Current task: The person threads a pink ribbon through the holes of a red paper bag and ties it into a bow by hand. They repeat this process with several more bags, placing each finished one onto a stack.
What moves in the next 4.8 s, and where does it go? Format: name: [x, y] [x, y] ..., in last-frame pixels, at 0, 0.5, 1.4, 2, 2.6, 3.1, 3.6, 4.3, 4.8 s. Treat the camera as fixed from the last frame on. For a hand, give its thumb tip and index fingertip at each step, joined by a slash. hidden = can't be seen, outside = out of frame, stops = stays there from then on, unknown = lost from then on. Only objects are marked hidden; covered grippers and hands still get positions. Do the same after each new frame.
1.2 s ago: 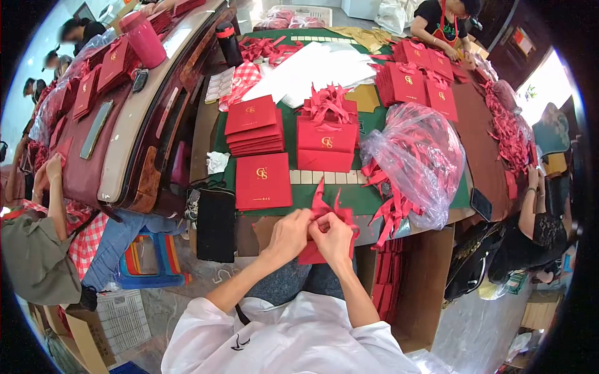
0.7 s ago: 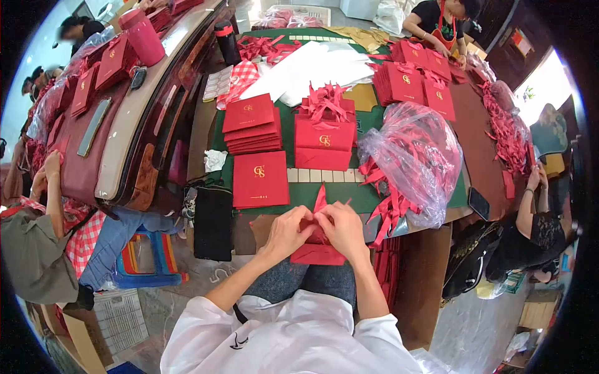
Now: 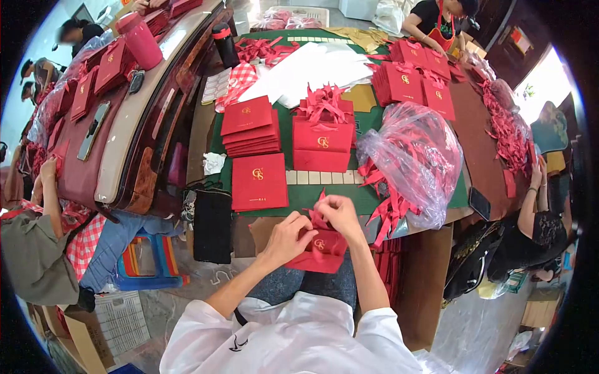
red paper bag with pink ribbon handles: [317, 251] [320, 245] [320, 245] [321, 235] [307, 254] [304, 231] [324, 150] [323, 156] [323, 156]
left hand: [313, 232]/[309, 227] [312, 213]/[305, 208] [322, 209]/[316, 207] [307, 230]/[302, 210] [298, 260]/[292, 239] [292, 238]/[287, 206] [317, 160]/[308, 138] [289, 162]/[277, 144] [272, 175]/[263, 155]
right hand: [316, 206]/[315, 209] [340, 200]/[350, 205] [330, 204]/[330, 202] [347, 198]/[343, 200] [343, 190]/[351, 188] [344, 196]/[342, 194] [353, 213]/[355, 209] [364, 190]/[366, 187] [323, 236]/[324, 231]

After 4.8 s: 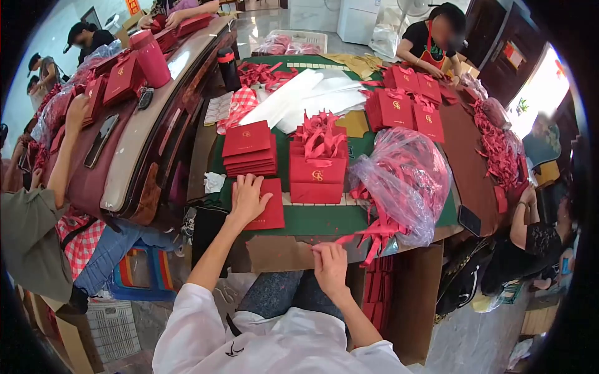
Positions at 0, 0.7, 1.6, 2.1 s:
flat red paper bag with gold logo: [259, 204] [293, 252] [295, 256] [290, 260]
left hand: [269, 196]/[261, 176] [308, 240]/[301, 226] [304, 238]/[307, 234] [300, 240]/[304, 236]
right hand: [316, 253]/[316, 248] [317, 241]/[320, 237] [312, 241]/[316, 240] [307, 242]/[312, 241]

